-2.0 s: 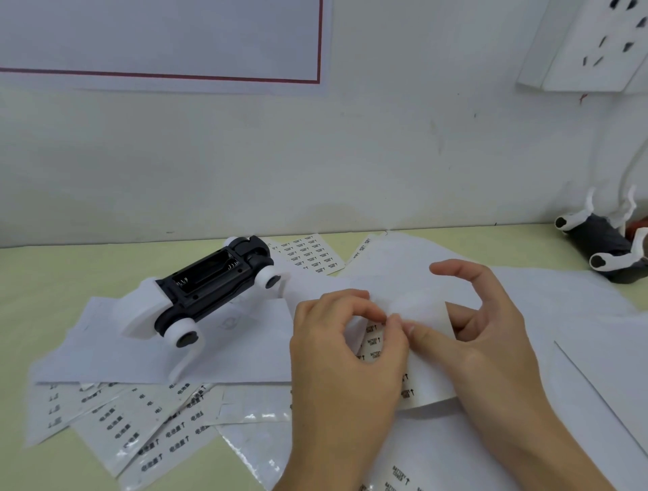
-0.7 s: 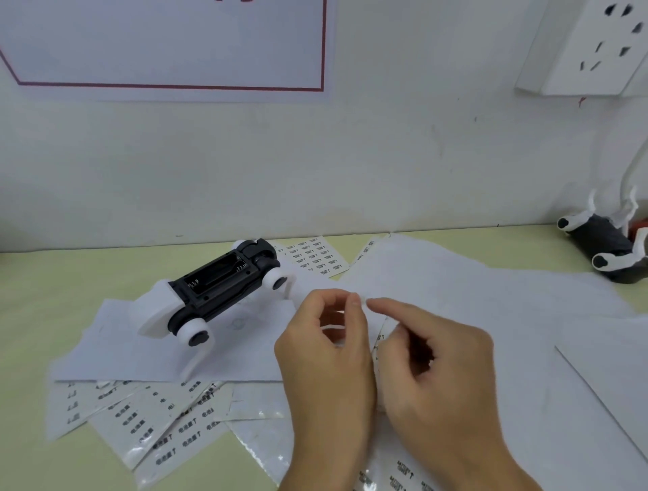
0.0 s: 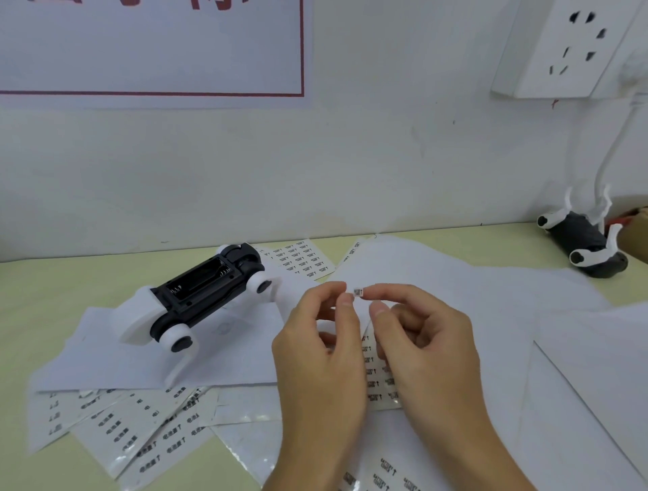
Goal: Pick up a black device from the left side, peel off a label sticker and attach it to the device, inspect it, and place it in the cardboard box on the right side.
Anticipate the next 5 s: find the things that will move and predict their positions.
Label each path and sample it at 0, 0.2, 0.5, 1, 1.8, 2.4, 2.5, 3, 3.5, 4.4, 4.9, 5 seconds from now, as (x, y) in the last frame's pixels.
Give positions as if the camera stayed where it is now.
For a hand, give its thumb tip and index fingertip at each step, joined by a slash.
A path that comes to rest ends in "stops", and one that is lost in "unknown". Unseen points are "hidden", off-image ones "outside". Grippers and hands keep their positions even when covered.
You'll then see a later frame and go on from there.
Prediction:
black and white toy robot dog: (200, 292) (200, 292) (200, 292) (200, 292) (200, 292) (184, 262) (188, 255) (314, 325) (339, 307) stops
small white label sticker: (357, 293) (361, 297) (360, 297) (362, 303) (376, 302) (377, 296) (378, 294) (390, 264) (371, 289) (368, 289) (368, 283) (367, 281)
left hand: (348, 291)/(363, 288) (353, 296)/(369, 307) (355, 297)/(367, 309) (357, 302)/(367, 315) (327, 278)/(348, 277) (198, 279)/(169, 246) (226, 270)/(195, 229) (348, 347)/(345, 248) (381, 325)/(377, 229) (377, 315)/(384, 217) (376, 296)/(387, 215) (374, 295)/(388, 214)
right hand: (369, 305)/(354, 305) (371, 307)/(361, 308) (369, 309)/(360, 308) (374, 309)/(365, 311) (381, 299)/(376, 312) (383, 294)/(377, 308) (383, 292)/(378, 305) (399, 261)/(388, 271) (375, 277)/(376, 296) (376, 272)/(372, 295) (374, 268)/(370, 288) (374, 268)/(370, 287)

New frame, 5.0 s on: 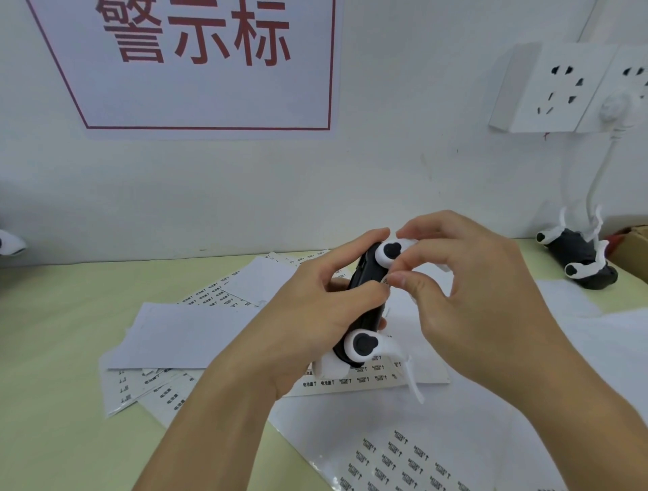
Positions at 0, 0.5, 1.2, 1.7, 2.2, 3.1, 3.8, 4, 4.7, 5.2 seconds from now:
black and white toy robot dog: (364, 299) (365, 298) (367, 292) (365, 289) (365, 287) (371, 286) (369, 287) (375, 283) (370, 277) (396, 262)
small white label sticker: (385, 280) (383, 279) hidden hidden hidden hidden (383, 262) (387, 257) (386, 267) (416, 260)
left hand: (391, 290)/(401, 228) (386, 286)/(401, 231) (387, 279)/(404, 219) (387, 275)/(403, 217) (388, 276)/(408, 216) (394, 257)/(407, 223) (386, 261)/(402, 216) (391, 268)/(409, 212) (389, 280)/(368, 187) (397, 266)/(370, 214)
right hand: (390, 271)/(388, 284) (391, 270)/(384, 281) (393, 273)/(389, 278) (395, 270)/(390, 269) (399, 269)/(389, 267) (407, 253)/(381, 244) (382, 256)/(371, 241) (381, 254)/(383, 244) (390, 255)/(416, 244) (433, 233)/(408, 207)

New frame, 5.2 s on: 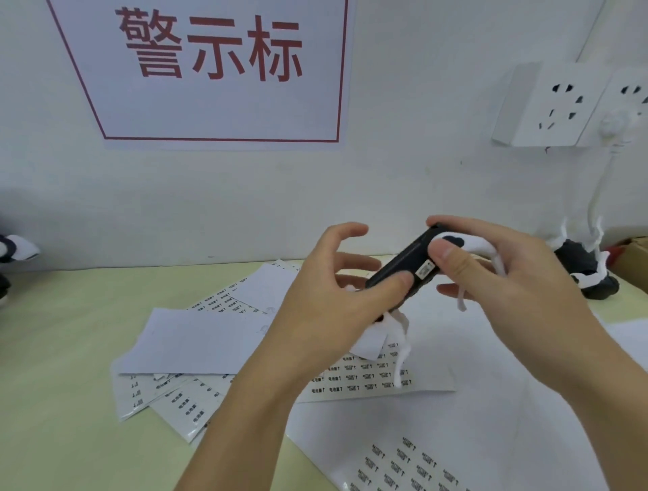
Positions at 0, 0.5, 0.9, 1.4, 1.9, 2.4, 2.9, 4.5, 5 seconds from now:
black and white toy robot dog: (407, 271) (391, 236) (385, 238) (403, 241) (408, 252) (515, 268) hidden hidden hidden
small white label sticker: (425, 269) (414, 256) (410, 264) (429, 261) (434, 257) (543, 265) hidden hidden hidden
left hand: (407, 275)/(379, 225) (364, 275)/(357, 225) (359, 290)/(345, 213) (364, 251)/(360, 214) (360, 220)/(371, 236) (373, 287)/(388, 282) unknown
right hand: (444, 244)/(417, 219) (438, 262)/(438, 194) (426, 284)/(428, 204) (438, 266)/(447, 202) (462, 247)/(434, 245) (559, 268)/(507, 279) unknown

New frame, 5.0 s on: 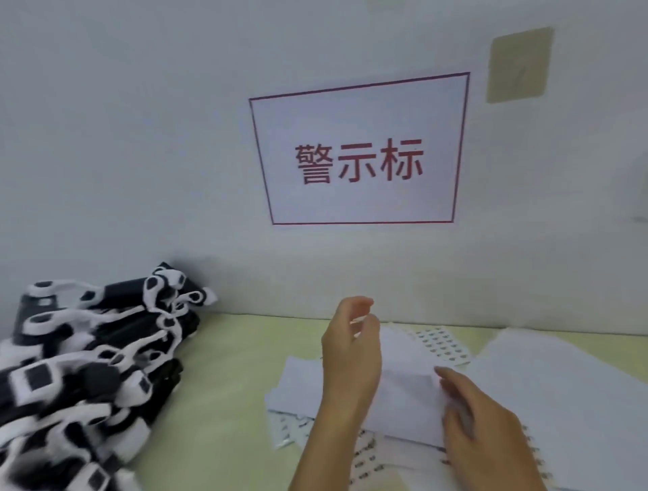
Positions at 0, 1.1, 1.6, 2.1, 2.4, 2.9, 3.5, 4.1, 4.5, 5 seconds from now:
black and white toy robot dog: (182, 285) hidden hidden (202, 289) (237, 289) (385, 292) (408, 346) (435, 346) (436, 346) (423, 339)

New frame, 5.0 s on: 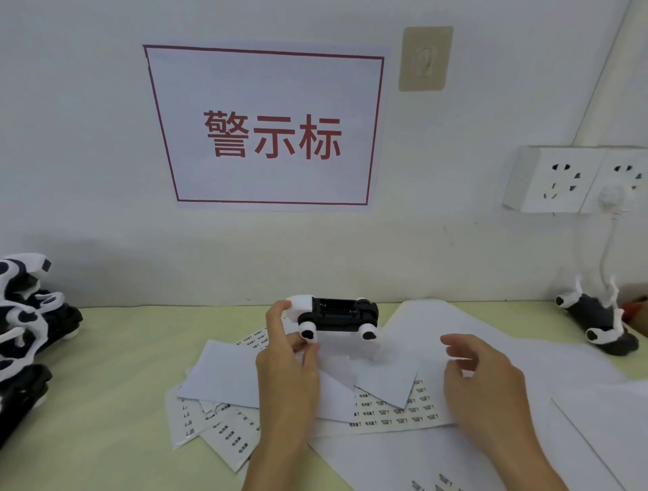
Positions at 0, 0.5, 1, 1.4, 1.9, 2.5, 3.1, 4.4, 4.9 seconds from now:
sheet of label stickers: (400, 407) (400, 407) (445, 395) (438, 385) (441, 381) (438, 395) (436, 399) (432, 390) (424, 406)
left hand: (310, 343)/(296, 303) (312, 339)/(296, 306) (404, 368)/(407, 340) (394, 363)/(407, 360) (411, 371)/(414, 369) (412, 370)/(419, 374) (414, 379)/(415, 388) (396, 366)/(402, 376) (389, 352)/(400, 364)
right hand: (456, 361)/(439, 338) (425, 380)/(436, 353) (435, 387)/(447, 337) (421, 380)/(435, 344) (424, 379)/(418, 373) (420, 378)/(418, 388) (421, 385)/(434, 405) (430, 379)/(428, 383) (455, 362)/(455, 343)

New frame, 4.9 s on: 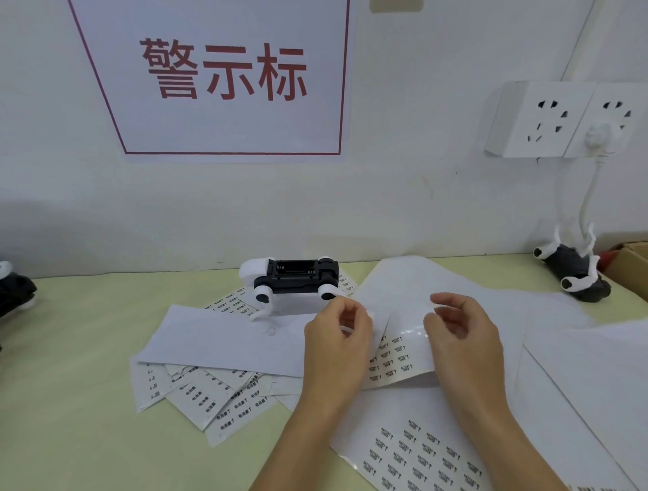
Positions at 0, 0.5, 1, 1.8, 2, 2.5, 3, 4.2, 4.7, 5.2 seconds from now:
black and white toy robot dog: (293, 276) (293, 276) (293, 276) (293, 276) (293, 276) (293, 276) (293, 276) (300, 262) (292, 270) (325, 298)
small white label sticker: hidden hidden (375, 304) (373, 311) (375, 311) (379, 315) (390, 312) (390, 309) (391, 309) (395, 308)
sheet of label stickers: (395, 356) (381, 369) stops
left hand: (363, 307)/(373, 319) (357, 305)/(364, 310) (373, 305)/(376, 299) (366, 311)/(375, 317) (368, 309)/(375, 316) (373, 314)/(381, 321) (336, 286)/(342, 292) (284, 264)/(266, 270) (297, 266)/(320, 269) (346, 298)/(351, 301)
right hand: (430, 314)/(430, 295) (376, 340)/(344, 308) (392, 332)/(372, 307) (390, 324)/(379, 311) (386, 316)/(378, 311) (385, 314)/(381, 325) (394, 311)/(389, 321) stops

